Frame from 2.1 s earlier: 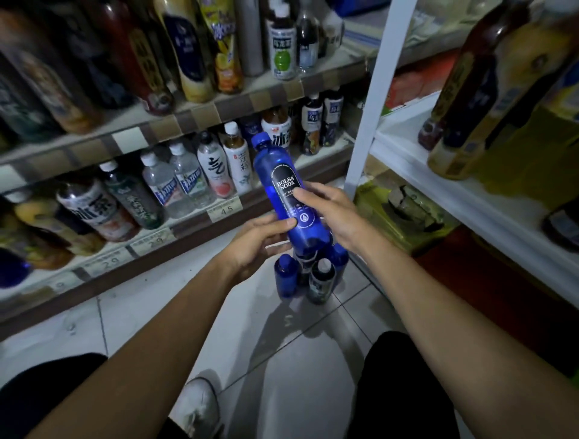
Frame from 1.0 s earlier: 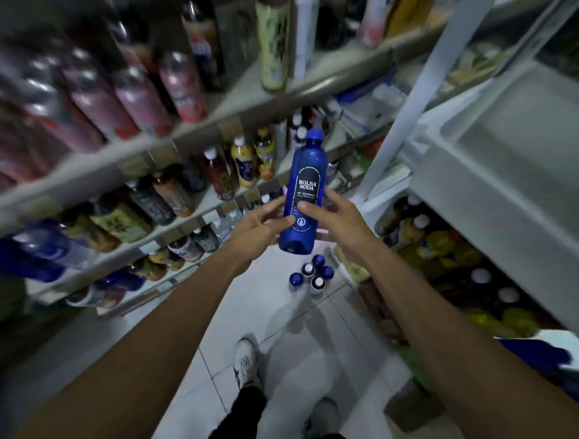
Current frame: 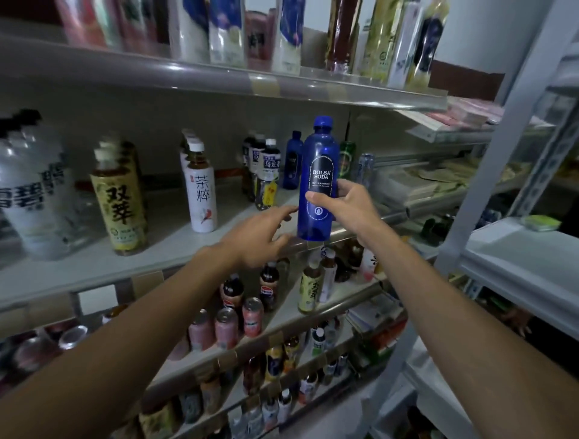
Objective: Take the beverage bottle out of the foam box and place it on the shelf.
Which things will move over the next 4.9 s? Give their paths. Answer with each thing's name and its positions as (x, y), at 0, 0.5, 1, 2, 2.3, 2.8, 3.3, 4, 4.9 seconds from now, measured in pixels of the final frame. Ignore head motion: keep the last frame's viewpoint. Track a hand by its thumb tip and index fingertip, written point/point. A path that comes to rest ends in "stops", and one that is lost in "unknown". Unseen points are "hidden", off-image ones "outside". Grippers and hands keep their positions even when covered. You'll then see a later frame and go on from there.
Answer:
blue Bolsa Soda bottle: (319, 179) (325, 176) (312, 178) (294, 165) stops
left hand: (292, 231)/(300, 200) (308, 225)/(316, 196) (314, 217)/(316, 197) (311, 189)/(307, 186) (311, 192)/(309, 183) (307, 198)/(309, 188) (331, 205)/(330, 193) (372, 266)/(375, 265) outside
right hand: (306, 195)/(317, 182) (323, 185)/(329, 179) (316, 184)/(322, 178) (298, 177)/(302, 170) (299, 176)/(305, 172) (309, 185)/(308, 180) (344, 211)/(350, 201) (377, 280)/(383, 276) outside

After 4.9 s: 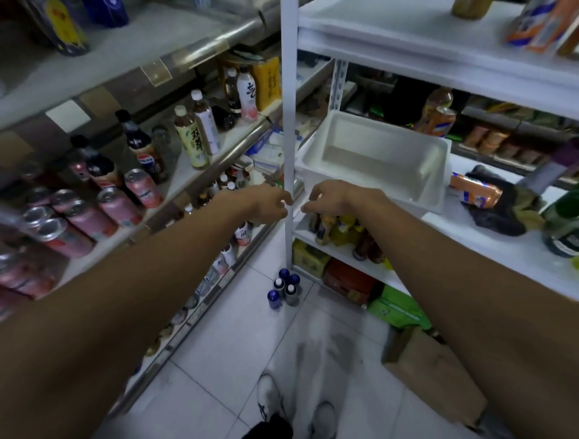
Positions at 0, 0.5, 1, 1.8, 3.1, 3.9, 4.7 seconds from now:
oolong tea bottle with teal cartoon: (291, 294) (291, 294) (291, 294) (291, 294) (292, 301) (293, 291) (301, 274)
left hand: (287, 211)/(291, 204) (289, 240)/(291, 239) (270, 259)/(274, 256) (280, 296)/(285, 294) (285, 311)/(283, 307) (296, 303)/(290, 297) (300, 284)/(298, 277)
right hand: (301, 208)/(312, 202) (294, 254)/(304, 252) (290, 261)/(299, 254) (295, 296)/(298, 292) (290, 300)/(294, 289) (290, 285)/(292, 281) (298, 273)/(298, 271)

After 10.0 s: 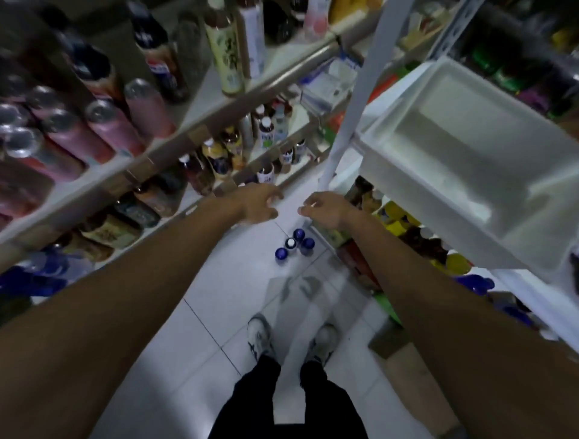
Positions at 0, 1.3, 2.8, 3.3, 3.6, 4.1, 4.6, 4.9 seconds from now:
blue Bolsa Soda bottle: (281, 256) (282, 260) (256, 242) (251, 230) (253, 224) (230, 211) (209, 113) outside
left hand: (278, 213)/(283, 196) (270, 263)/(271, 255) (260, 246)/(249, 238) (257, 228)/(246, 228) (248, 218)/(249, 217) (232, 204)/(228, 201) (215, 95)/(188, 88) outside
right hand: (296, 211)/(304, 210) (280, 258)/(282, 248) (262, 228)/(262, 226) (258, 244)/(260, 237) (261, 238)/(259, 234) (243, 238)/(243, 229) (237, 177)/(229, 161) (206, 27)/outside

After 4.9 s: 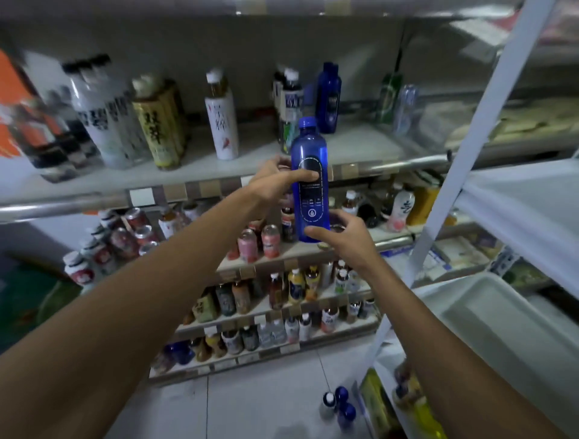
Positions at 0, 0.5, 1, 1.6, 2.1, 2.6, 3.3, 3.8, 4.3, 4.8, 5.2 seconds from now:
blue Bolsa Soda bottle: (310, 180) (322, 111) (342, 112) (349, 111) (343, 106) (339, 101) (337, 102) (337, 102) (337, 102) hidden hidden
left hand: (316, 176)/(299, 164) (331, 105)/(315, 94) (345, 123)/(338, 104) (352, 123)/(341, 104) (345, 120)/(335, 102) (340, 116)/(330, 103) (336, 133)/(335, 129) (351, 144)/(356, 142) (345, 203)/(349, 204) (308, 299)/(311, 300) (305, 355)/(310, 355)
right hand: (305, 229)/(316, 214) (313, 162)/(326, 155) (333, 153)/(341, 147) (336, 143)/(350, 137) (337, 137)/(347, 137) (338, 133)/(344, 132) (347, 138)/(353, 129) (355, 148)/(362, 140) (353, 207)/(361, 210) (324, 316)/(335, 324) (320, 372)/(329, 378)

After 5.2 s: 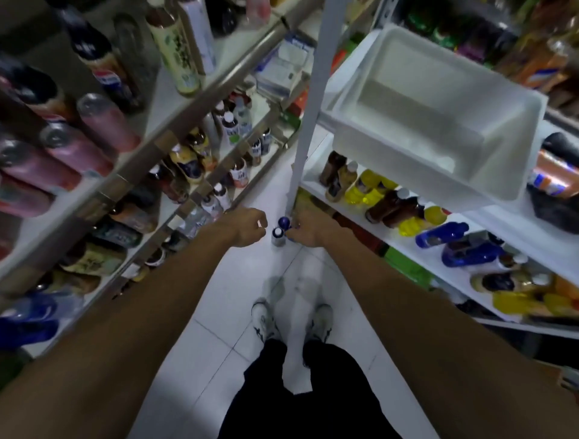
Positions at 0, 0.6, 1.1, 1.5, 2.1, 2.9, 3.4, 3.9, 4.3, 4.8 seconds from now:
oolong tea bottle with yellow Pikachu: (278, 237) (278, 237) (278, 237) (278, 237) (277, 236) (268, 233) (267, 223) (269, 165) (263, 22) hidden
left hand: (262, 227)/(264, 223) (283, 256)/(286, 252) (269, 259)/(270, 255) (268, 245)/(268, 240) (262, 249)/(262, 245) (258, 242)/(250, 230) (260, 240)/(261, 238) (265, 199)/(260, 189) (261, 94)/(252, 79) outside
right hand: (287, 231)/(294, 228) (299, 257)/(304, 252) (282, 257)/(287, 252) (274, 246)/(281, 242) (270, 240)/(281, 231) (266, 228)/(270, 225) (269, 213)/(268, 216) (276, 139)/(271, 148) (264, 9)/(266, 0) unknown

